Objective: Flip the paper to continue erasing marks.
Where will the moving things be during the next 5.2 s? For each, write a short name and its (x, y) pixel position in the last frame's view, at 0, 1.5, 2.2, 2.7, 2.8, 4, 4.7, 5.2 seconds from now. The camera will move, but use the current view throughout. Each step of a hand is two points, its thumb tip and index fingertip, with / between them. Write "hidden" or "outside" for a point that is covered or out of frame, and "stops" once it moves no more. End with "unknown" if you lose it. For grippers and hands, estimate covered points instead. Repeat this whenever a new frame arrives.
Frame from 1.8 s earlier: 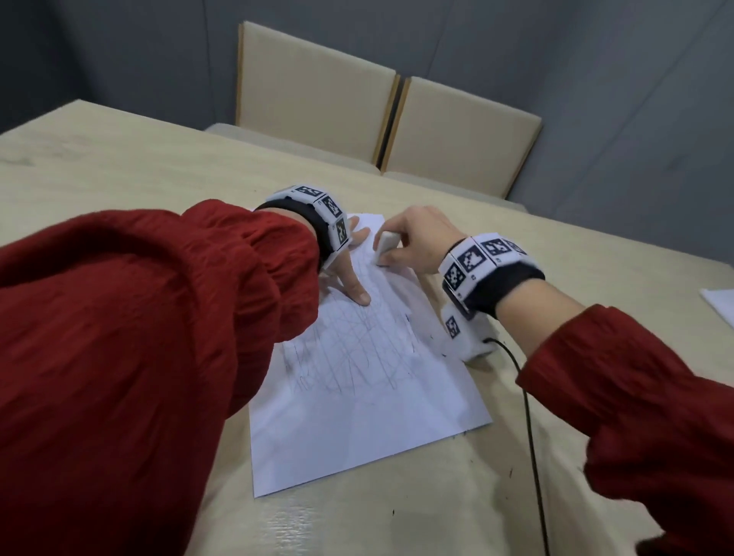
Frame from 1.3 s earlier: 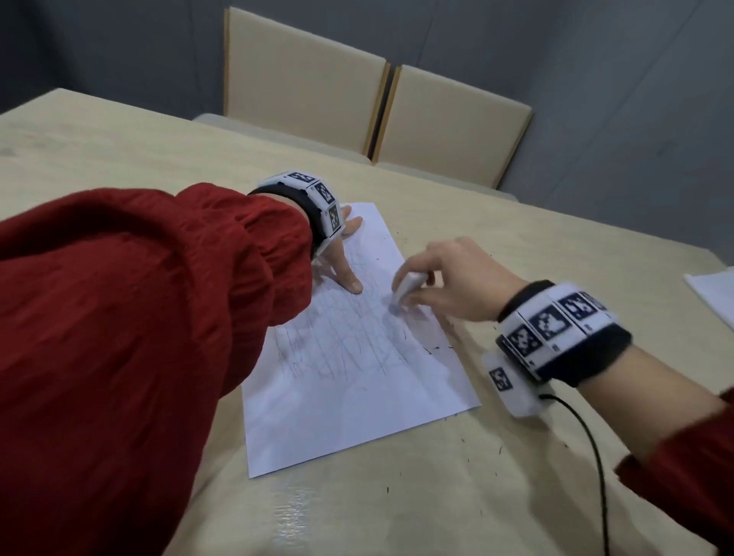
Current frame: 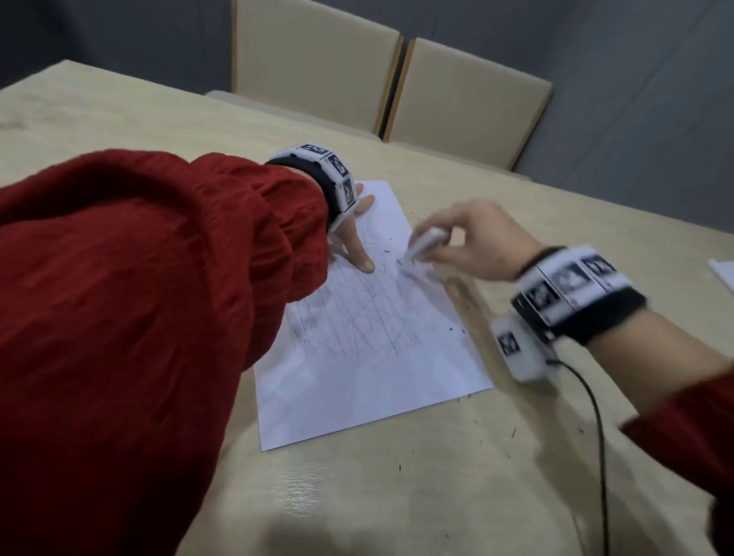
white paper sheet with pencil scribbles: (358, 307) (358, 307) (350, 308) (351, 312) (352, 310) (628, 68) outside (526, 190)
small white eraser: (425, 243) (498, 378) (458, 352) (443, 346) (445, 345) outside outside (686, 223)
left hand: (375, 269)/(367, 192) (369, 268)/(370, 196) (340, 259)/(319, 211) (318, 298)/(265, 258) (310, 289)/(268, 240) (481, 6)/outside (359, 71)/(324, 49) (340, 133)/(341, 128)
right hand: (416, 258)/(409, 249) (493, 393)/(473, 387) (438, 362)/(447, 357) (430, 363)/(443, 351) (433, 363)/(443, 348) outside outside (646, 211)/(649, 214)

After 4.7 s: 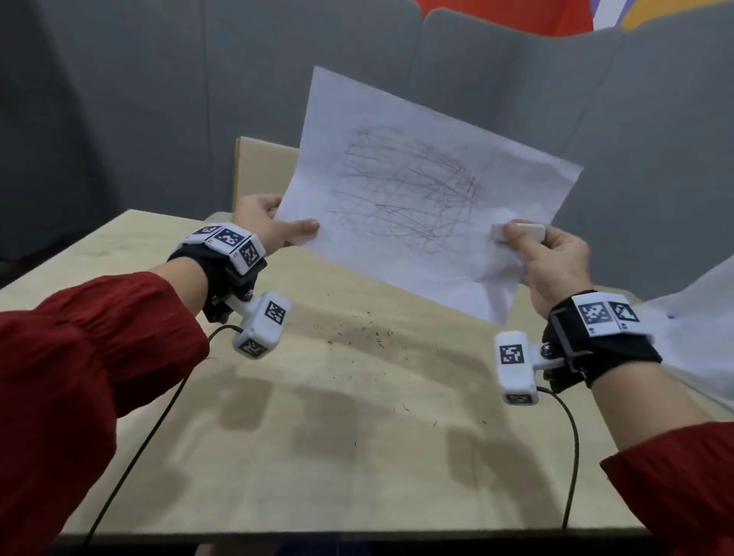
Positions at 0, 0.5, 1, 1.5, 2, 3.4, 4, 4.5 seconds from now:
white paper sheet with pencil scribbles: (419, 195) (404, 269) (399, 331) (405, 357) (394, 359) (401, 436) (412, 427) (412, 427)
small white eraser: (518, 233) (494, 279) (420, 327) (395, 324) (355, 299) hidden (344, 344) (346, 333)
left hand: (317, 220)/(300, 208) (310, 247)/(311, 244) (328, 278)/(332, 278) (340, 318)/(330, 299) (335, 333)/(321, 304) (343, 418)/(310, 373) (338, 412)/(313, 366) (338, 417)/(309, 370)
right hand: (500, 226)/(506, 227) (472, 275)/(479, 276) (410, 338)/(412, 334) (389, 338)/(391, 334) (361, 298)/(352, 305) (344, 352)/(354, 360) (338, 344)/(344, 350) (343, 336)/(349, 345)

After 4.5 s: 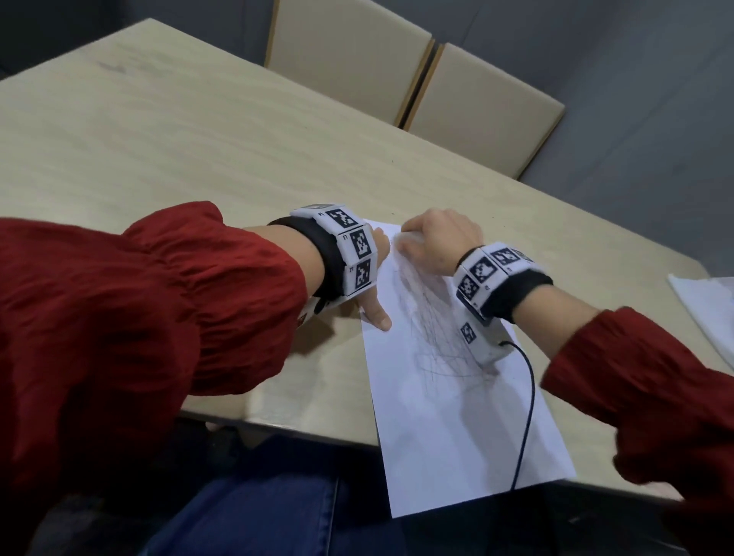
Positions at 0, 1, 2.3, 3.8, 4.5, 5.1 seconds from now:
small white eraser: (407, 238) (402, 236) (439, 259) (451, 272) (445, 260) (448, 291)
left hand: (386, 329)/(356, 270) (391, 330)/(360, 267) (416, 323)/(418, 237) stops
right hand: (404, 242)/(406, 253) (404, 238)/(403, 245) (437, 271)/(433, 266) (448, 272)/(443, 271) (437, 268)/(432, 259) (438, 299)/(434, 292)

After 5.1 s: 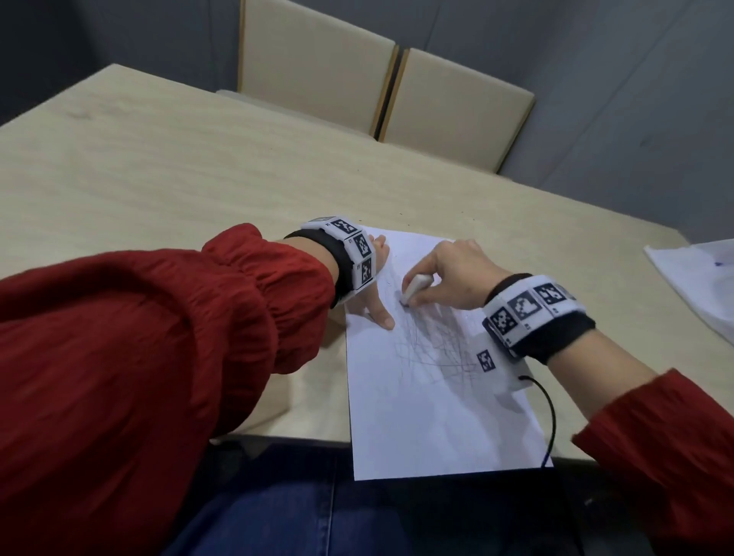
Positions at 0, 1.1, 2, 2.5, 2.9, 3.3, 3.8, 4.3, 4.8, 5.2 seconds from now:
white paper sheet with pencil scribbles: (434, 344) (434, 344) (434, 344) (434, 344) (428, 333) (427, 320) (405, 315) (373, 325) (370, 347) (367, 348)
small white eraser: (415, 288) (395, 258) (403, 289) (424, 355) (459, 320) (464, 273) (441, 313) (450, 325) (448, 332) (443, 321)
right hand: (407, 297)/(403, 291) (385, 266)/(385, 260) (390, 296)/(389, 293) (412, 372)/(408, 359) (451, 331)/(450, 322) (452, 288)/(453, 276) (435, 325)/(432, 314) (447, 336)/(443, 332) (445, 335)/(457, 335) (443, 320)/(449, 327)

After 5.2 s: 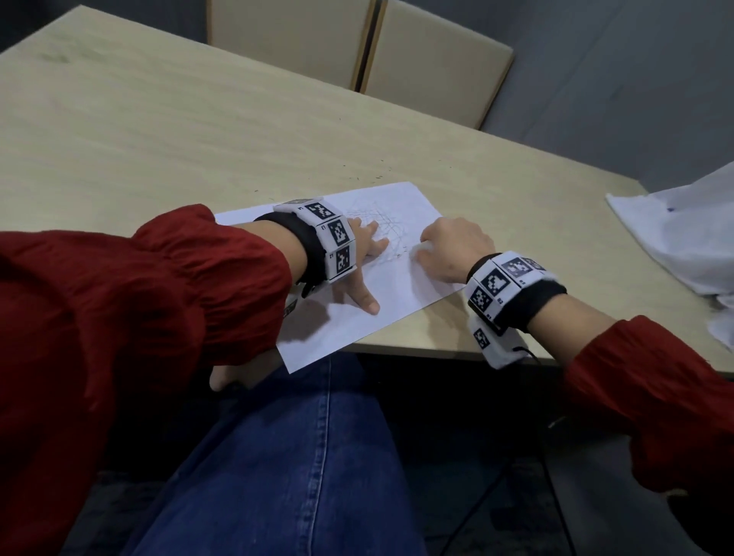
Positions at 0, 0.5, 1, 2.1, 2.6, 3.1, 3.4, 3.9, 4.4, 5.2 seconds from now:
small white eraser: (421, 250) (411, 263) (408, 260) (387, 260) (412, 234) (392, 258) (439, 235) (416, 259) (415, 256) (449, 258)
right hand: (421, 249)/(427, 256) (410, 267)/(423, 276) (401, 263)/(413, 269) (384, 266)/(391, 266) (406, 240)/(419, 251) (389, 260)/(412, 267) (437, 239)/(458, 239) (412, 264)/(437, 259) (408, 262)/(421, 266) (447, 272)/(469, 265)

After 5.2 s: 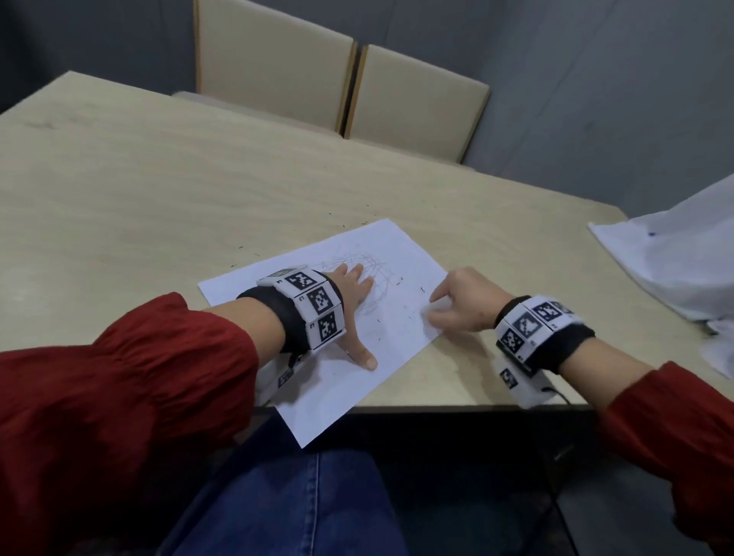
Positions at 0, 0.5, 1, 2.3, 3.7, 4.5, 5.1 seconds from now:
white paper sheet with pencil scribbles: (346, 321) (344, 321) (349, 296) (367, 290) stops
small white eraser: (438, 306) (444, 290) (404, 260) (378, 260) (390, 269) (398, 271) (431, 299)
left hand: (369, 365)/(370, 272) (371, 342)/(362, 277) (339, 299)/(340, 251) (355, 308)/(352, 228) (353, 306)/(353, 230) (353, 307)/(350, 230) (347, 296)/(338, 232)
right hand: (437, 319)/(459, 314) (436, 291)/(443, 289) (400, 266)/(404, 265) (380, 265)/(368, 264) (386, 270)/(376, 268) (400, 274)/(389, 274) (423, 308)/(427, 300)

